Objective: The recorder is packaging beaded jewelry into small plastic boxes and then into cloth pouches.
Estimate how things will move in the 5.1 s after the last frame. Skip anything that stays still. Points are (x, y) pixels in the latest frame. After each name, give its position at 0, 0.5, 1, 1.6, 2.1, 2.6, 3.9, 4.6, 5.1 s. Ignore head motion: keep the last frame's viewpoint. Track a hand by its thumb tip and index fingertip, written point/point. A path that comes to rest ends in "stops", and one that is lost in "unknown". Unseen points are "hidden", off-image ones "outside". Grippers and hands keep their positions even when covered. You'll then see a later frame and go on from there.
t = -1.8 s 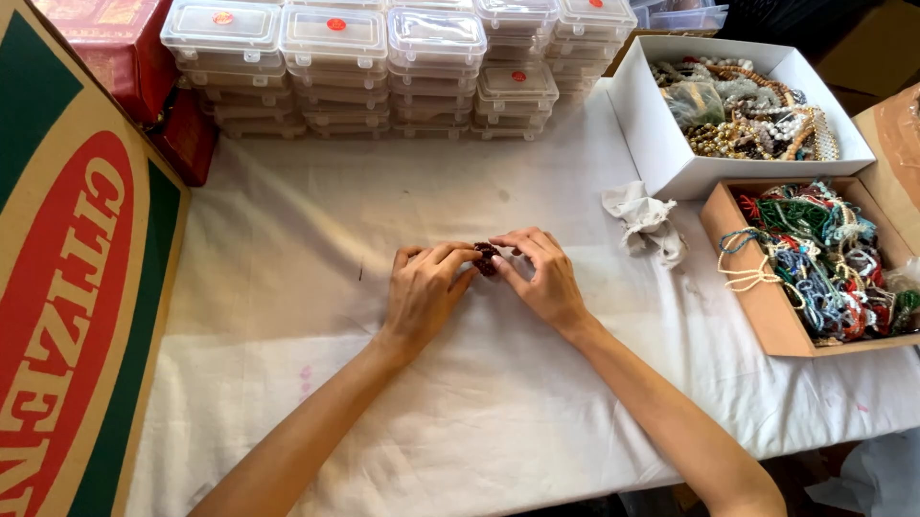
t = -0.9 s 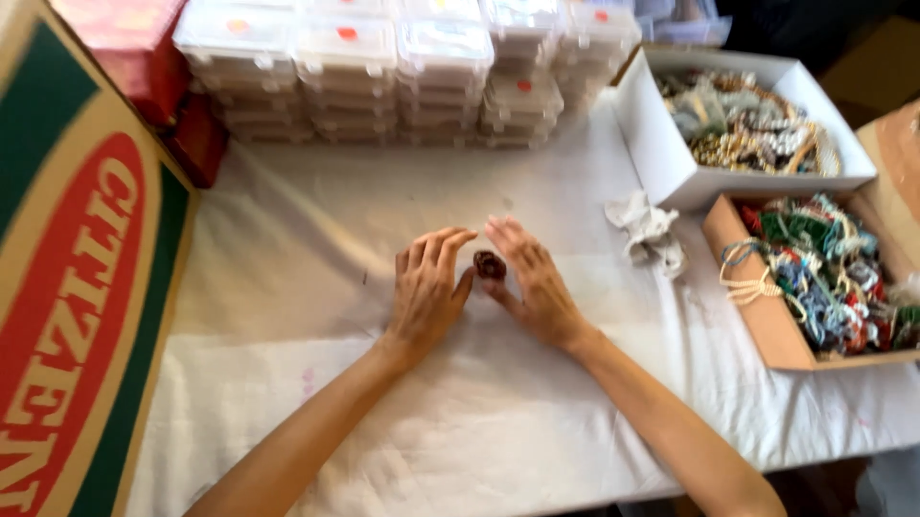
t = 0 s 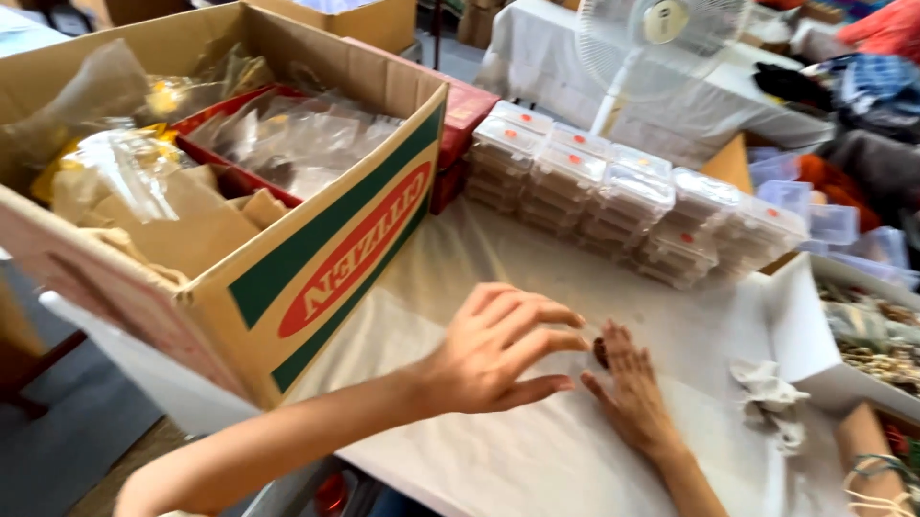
dark red beaded bracelet: (601, 352) (601, 352) (601, 352) (601, 352) (601, 352) (601, 352) hidden hidden (620, 356)
small clear zip bag: hidden hidden (332, 186) (322, 76) (611, 341) (608, 343) (610, 344) (603, 310) (611, 332)
left hand: (568, 378)/(577, 338) (307, 174)/(309, 127) (325, 212)/(315, 198) (312, 93)/(299, 79) (607, 343)/(600, 338) (607, 322)/(604, 315) (617, 370)/(633, 318) (618, 337)/(609, 285) (615, 360)/(620, 305)
right hand: (583, 377)/(605, 328) (576, 388)/(598, 335) (579, 386)/(596, 338) (579, 387)/(595, 338) (649, 357)/(625, 337) (633, 348)/(631, 337) (631, 347)/(626, 351) (599, 357)/(601, 344) (624, 361)/(621, 342)

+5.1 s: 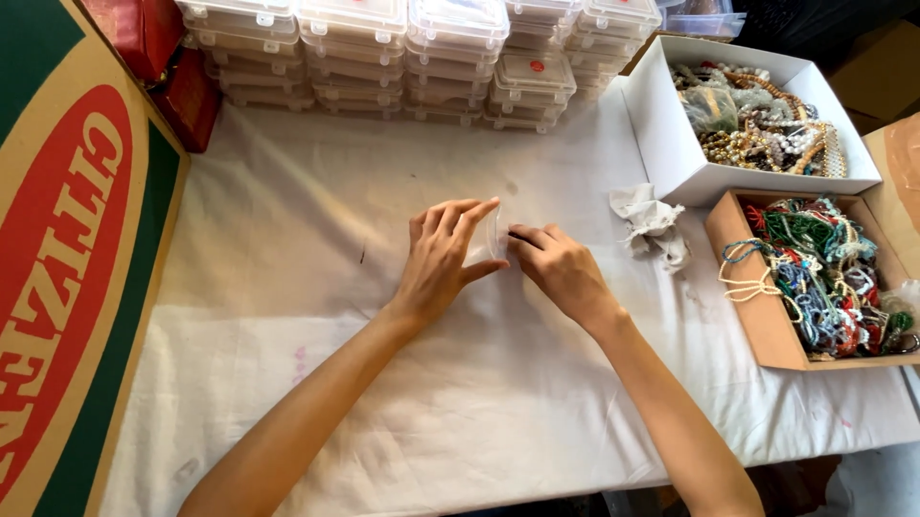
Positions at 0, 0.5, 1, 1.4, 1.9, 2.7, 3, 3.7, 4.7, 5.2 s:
dark red beaded bracelet: (513, 250) (534, 231) (522, 242) (509, 247) (495, 245) (488, 259) (486, 260) (493, 251) (499, 238) (488, 250)
small clear zip bag: (493, 237) (491, 245) (493, 240) (494, 241) (486, 246) (487, 259) (490, 254) (487, 234) (500, 236) (494, 245)
left hand: (508, 267)/(492, 199) (502, 274)/(496, 216) (500, 273)/(491, 214) (495, 267)/(487, 215) (500, 272)/(488, 219) (497, 276)/(494, 228) (498, 277)/(497, 221) (494, 262)/(501, 240) (489, 243)/(493, 231) (487, 234)/(489, 223)
right hand: (518, 258)/(509, 238) (527, 236)/(527, 212) (511, 249)/(506, 224) (512, 256)/(502, 234) (503, 259)/(501, 234) (508, 267)/(498, 252) (503, 262)/(503, 240) (504, 261)/(509, 241) (506, 254)/(517, 239) (516, 255)/(533, 232)

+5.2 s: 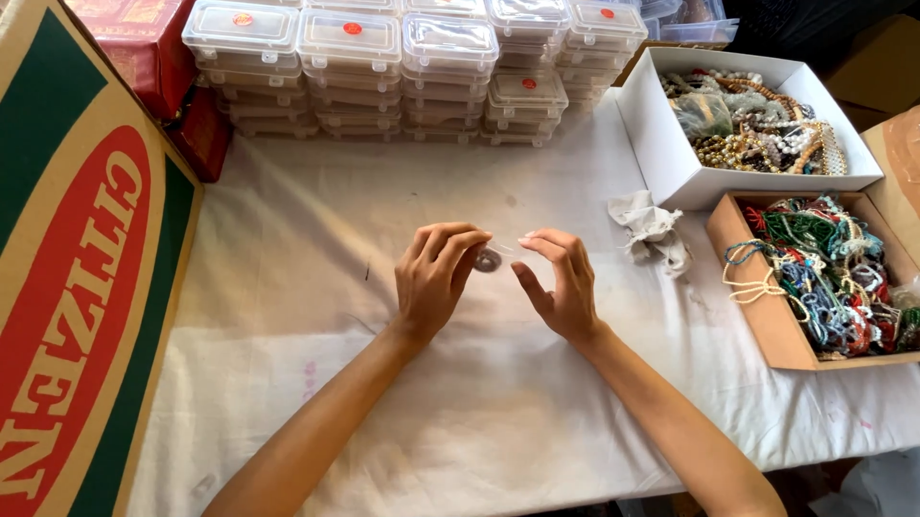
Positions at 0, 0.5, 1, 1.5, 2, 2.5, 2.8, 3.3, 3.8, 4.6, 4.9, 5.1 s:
dark red beaded bracelet: (486, 260) (488, 276) (495, 267) (535, 230) (507, 260) (499, 276) (497, 275) (500, 274) (507, 272) (495, 261) stops
small clear zip bag: (490, 256) (490, 272) (500, 254) (532, 232) (509, 252) (502, 267) (500, 267) (502, 268) (512, 267) (495, 259) stops
left hand: (483, 245)/(484, 235) (493, 259)/(499, 242) (485, 250)/(481, 217) (490, 255)/(476, 217) (495, 258)/(482, 234) (496, 260)/(487, 253) (497, 262)/(484, 254) (494, 263)/(487, 253) (509, 289)/(507, 247) (496, 261)/(476, 264) (493, 255)/(483, 230) (490, 253)/(481, 236)
right hand: (512, 264)/(528, 241) (503, 273)/(517, 255) (509, 260)/(513, 228) (539, 252)/(531, 242) (531, 249)/(528, 230) (513, 260)/(509, 258) (511, 262)/(509, 257) (512, 263)/(508, 255) (522, 257)/(516, 246) (514, 260)/(507, 257) (520, 253)/(516, 230) (518, 253)/(509, 239)

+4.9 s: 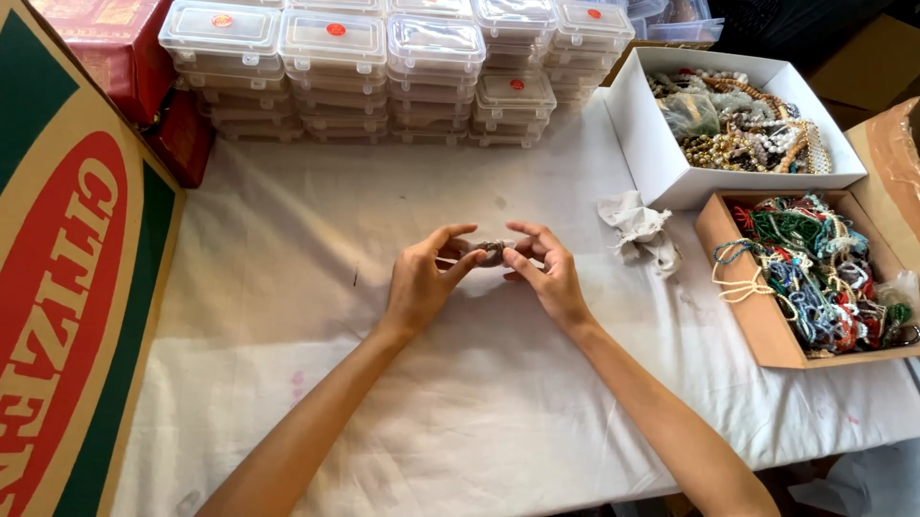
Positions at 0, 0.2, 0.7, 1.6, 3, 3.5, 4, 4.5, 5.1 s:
dark red beaded bracelet: (489, 254) (487, 256) (488, 258) (483, 247) (463, 266) stops
small clear zip bag: (489, 254) (487, 256) (488, 257) (483, 244) (460, 266) stops
right hand: (509, 251)/(505, 228) (508, 251)/(499, 238) (506, 251)/(503, 242) (494, 262)/(492, 250) (436, 292)/(461, 224) (463, 290)/(482, 226) (459, 291)/(477, 229) (476, 294)/(495, 234) (470, 297)/(481, 236)

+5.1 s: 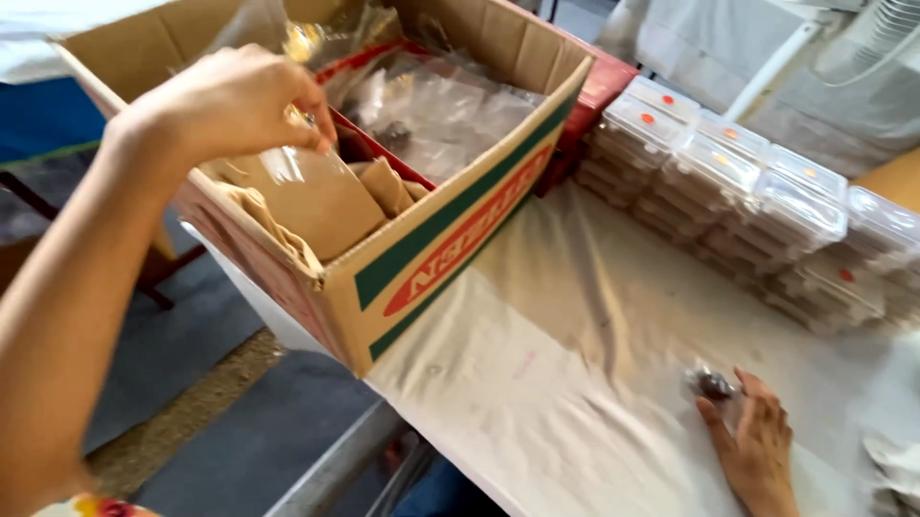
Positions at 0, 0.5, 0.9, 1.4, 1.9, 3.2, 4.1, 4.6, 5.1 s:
dark red beaded bracelet: (714, 385) (714, 385) (714, 385) (714, 385) (714, 385) (721, 384) (732, 394) (730, 381) hidden
small clear zip bag: (710, 383) (710, 383) (710, 383) (710, 383) (710, 383) (718, 384) (729, 393) (728, 382) hidden
tan cloth pouch: (319, 201) (319, 201) (319, 201) (377, 93) (678, 108) (725, 319) (735, 327) (729, 339) (727, 339)
large crinkled clear plastic wrapper: (285, 155) (277, 123) (314, 89) (305, 19) hidden hidden hidden hidden hidden
left hand: (327, 152)/(328, 123) (267, 195)/(251, 180) (289, 185)/(306, 102) (259, 44)/(266, 41) (319, 0)/outside (704, 355)/(714, 333) (717, 356)/(714, 348) (718, 376)/(756, 349) (717, 375)/(755, 353)
right hand: (703, 407)/(743, 370) (698, 408)/(738, 370) (700, 406)/(741, 370) (700, 404)/(740, 365) (700, 404)/(741, 364) (718, 397)/(731, 371) (723, 408)/(739, 368) (743, 398)/(752, 384) (722, 400)/(725, 385)

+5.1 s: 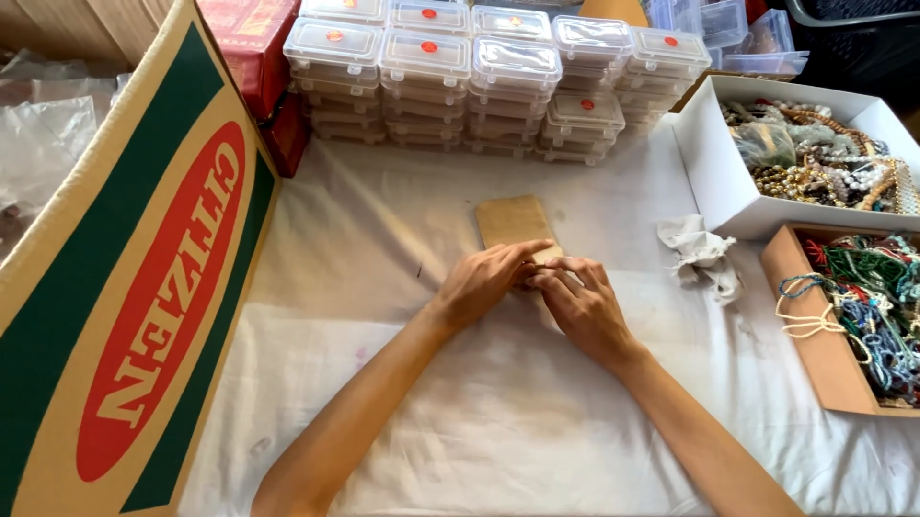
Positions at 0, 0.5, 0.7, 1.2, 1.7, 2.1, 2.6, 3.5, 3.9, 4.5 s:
left hand: (528, 270)/(543, 235) (524, 272)/(544, 237) (529, 270)/(544, 240) (532, 278)/(544, 250) (535, 286)/(542, 257) (525, 280)/(541, 259) (531, 278)/(528, 259) (520, 278)/(519, 264) stops
right hand: (543, 289)/(537, 277) (544, 297)/(533, 281) (544, 288)/(537, 275) (544, 277)/(552, 258) (550, 284)/(552, 258) (550, 285)/(553, 257) (556, 275)/(551, 259) unknown

